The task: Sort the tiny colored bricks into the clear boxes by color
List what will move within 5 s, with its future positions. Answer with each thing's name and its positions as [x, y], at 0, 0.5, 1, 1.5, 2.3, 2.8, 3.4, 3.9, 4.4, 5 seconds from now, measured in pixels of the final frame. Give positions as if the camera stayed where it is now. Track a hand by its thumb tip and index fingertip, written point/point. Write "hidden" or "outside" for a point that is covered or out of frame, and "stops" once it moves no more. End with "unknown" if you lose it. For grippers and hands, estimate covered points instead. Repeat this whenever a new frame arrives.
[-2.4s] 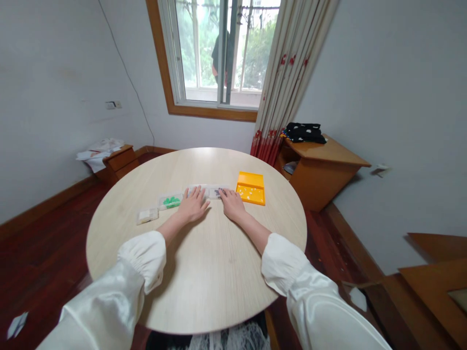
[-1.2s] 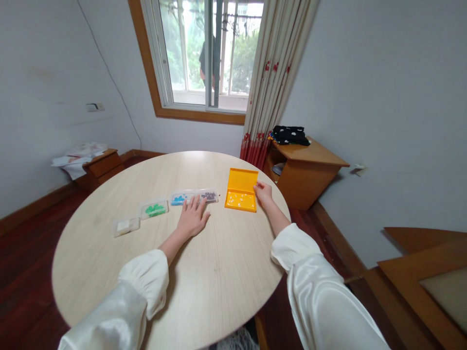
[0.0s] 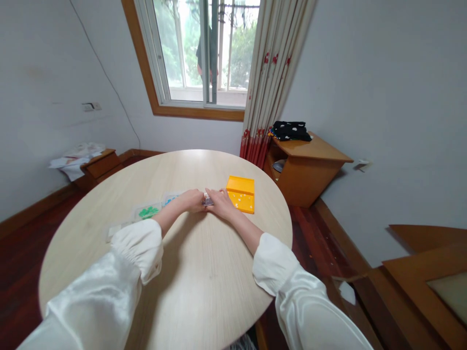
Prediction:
yellow plastic case: [241, 195] [241, 195] [241, 195] [241, 195] [241, 195] [238, 196] [236, 197] [224, 207] [226, 207] [233, 214]
clear box of brown bricks: [207, 200] [206, 201] [203, 201] [202, 201] [206, 202] [206, 202] [206, 202] [206, 202] [206, 202] [211, 191]
left hand: [205, 207]/[201, 205] [204, 208]/[200, 205] [203, 201]/[201, 202] [193, 192]/[198, 193] [200, 206]/[202, 196] [202, 213]/[202, 200] [202, 214]/[202, 201] [202, 214]/[202, 201] [202, 214]/[202, 201] [211, 197]/[213, 185]
right hand: [205, 210]/[203, 190] [203, 210]/[202, 190] [204, 212]/[199, 194] [218, 195]/[217, 194] [215, 193]/[211, 187] [237, 187]/[251, 172] [249, 176]/[248, 179] [239, 202]/[232, 199] [227, 217]/[225, 202] [236, 208]/[243, 191]

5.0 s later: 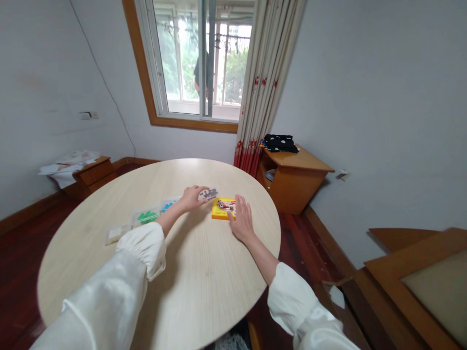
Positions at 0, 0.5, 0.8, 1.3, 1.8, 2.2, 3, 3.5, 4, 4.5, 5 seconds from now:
clear box of brown bricks: [208, 194] [231, 206] stops
clear box for blue bricks: [169, 205] [169, 205] [171, 207] [217, 191] [231, 204] [231, 204] [231, 204] [230, 204] [234, 201] stops
clear box for green bricks: [146, 217] [146, 217] [146, 217] [146, 217] [146, 217] [151, 213] [234, 198] [232, 197] [236, 195] [231, 195] [231, 195]
small clear box for yellow bricks: [117, 234] [117, 234] [117, 234] [117, 234] [117, 234] [117, 234] [117, 234] [117, 234] [117, 234] [120, 233] [190, 247]
left hand: [208, 201]/[210, 190] [226, 211]/[229, 202] [190, 203]/[190, 188] [217, 199]/[219, 181] [220, 200]/[221, 186] [161, 220]/[164, 203] [238, 208]/[239, 190] [221, 196]/[227, 193] [221, 189]/[226, 188] [128, 236]/[123, 221] [195, 255]/[193, 225]
right hand: [231, 211]/[237, 195] [228, 213]/[233, 199] [226, 217]/[229, 203] [241, 205]/[249, 194] [244, 204]/[248, 194] [242, 204]/[247, 194] [244, 204]/[247, 195] [239, 205]/[243, 196] [243, 204]/[251, 196] [249, 205]/[255, 194] [188, 259]/[184, 240]

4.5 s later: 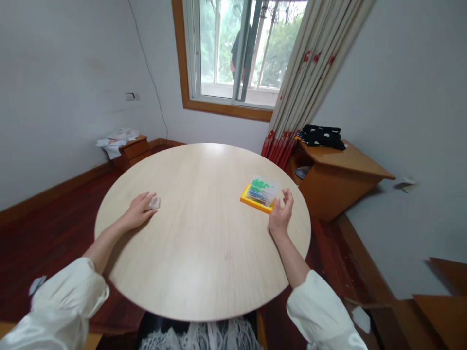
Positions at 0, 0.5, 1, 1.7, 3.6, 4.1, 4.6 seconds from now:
yellow plastic case: [257, 201] [257, 201] [257, 201] [257, 201] hidden hidden [223, 180]
clear box of brown bricks: [260, 197] [260, 197] [260, 197] [260, 197] hidden hidden [226, 178]
clear box for blue bricks: [261, 193] [261, 193] [261, 193] [261, 193] hidden hidden [227, 174]
clear box for green bricks: [263, 187] [263, 187] [263, 187] [263, 187] hidden hidden [227, 169]
small clear box for yellow bricks: [153, 203] [212, 230] [260, 173] [260, 174] hidden hidden [227, 158]
left hand: [158, 207]/[155, 194] [215, 237]/[216, 209] [207, 230]/[209, 207] [204, 220]/[203, 202] unknown
right hand: [278, 199]/[286, 189] [209, 239]/[207, 221] [261, 182]/[257, 171] [257, 185]/[253, 174] unknown

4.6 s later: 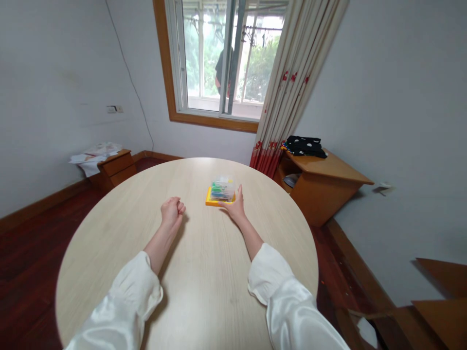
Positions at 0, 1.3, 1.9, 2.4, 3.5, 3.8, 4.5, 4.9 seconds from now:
small clear box for yellow bricks: [225, 181] [208, 176] [193, 190] [202, 196] [219, 229] [218, 225] [157, 210] [156, 215]
left hand: [183, 199]/[172, 205] [188, 172]/[202, 180] [191, 180]/[200, 180] [200, 180]/[211, 191] [215, 238]/[216, 220] [213, 233]/[215, 216] [147, 209]/[156, 207] [148, 214]/[143, 210]
right hand: [220, 201]/[240, 184] [208, 183]/[206, 169] [193, 192]/[191, 180] [209, 190]/[203, 184] [232, 232]/[216, 222] [231, 227]/[218, 214] [224, 228]/[216, 216] [224, 228]/[217, 216]

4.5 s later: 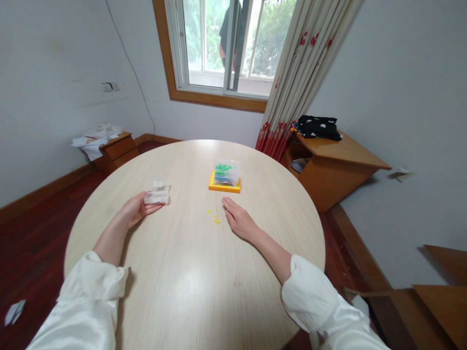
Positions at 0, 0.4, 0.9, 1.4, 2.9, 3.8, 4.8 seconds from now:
clear box for green bricks: [228, 169] [228, 169] [228, 169] [228, 169] [191, 209] [217, 207] [177, 188]
small clear box for yellow bricks: [158, 193] [156, 199] [175, 208] [139, 191] [132, 198] stops
left hand: [147, 193]/[157, 191] [149, 198]/[143, 194] [177, 201]/[178, 196] [156, 205]/[167, 194] [186, 196]/[201, 195] [220, 213]/[222, 197] [161, 190]/[171, 188]
right hand: [227, 212]/[219, 200] [227, 212]/[220, 200] [227, 212]/[220, 201] [227, 212]/[221, 200] [196, 205]/[193, 198] [235, 210]/[224, 201] [234, 203]/[234, 187]

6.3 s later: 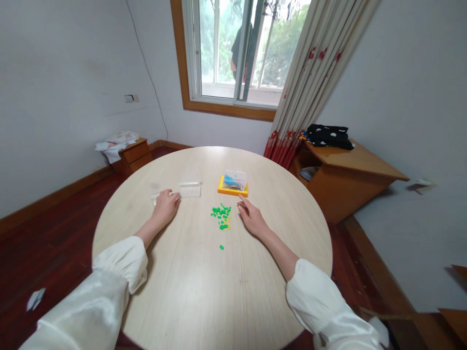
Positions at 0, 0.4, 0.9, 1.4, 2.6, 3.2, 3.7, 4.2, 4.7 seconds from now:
clear box for blue bricks: [236, 180] [236, 180] [233, 180] [233, 186] [218, 209] [227, 215] [200, 199] [206, 192] [201, 185]
clear box for green bricks: [189, 189] [178, 189] stops
left hand: [179, 199]/[180, 196] [175, 198]/[173, 202] [169, 199]/[173, 202] [168, 199]/[171, 198] [209, 196]/[214, 193] [229, 225]/[231, 210] [186, 190]/[197, 187] [185, 194]/[186, 185] [183, 202]/[180, 193]
right hand: [240, 207]/[238, 194] [241, 204]/[236, 196] [233, 184]/[233, 172] [233, 192]/[233, 180] [230, 201]/[222, 198] [242, 213]/[232, 210] [235, 204]/[233, 197] [211, 195]/[210, 197] [204, 193]/[204, 195]

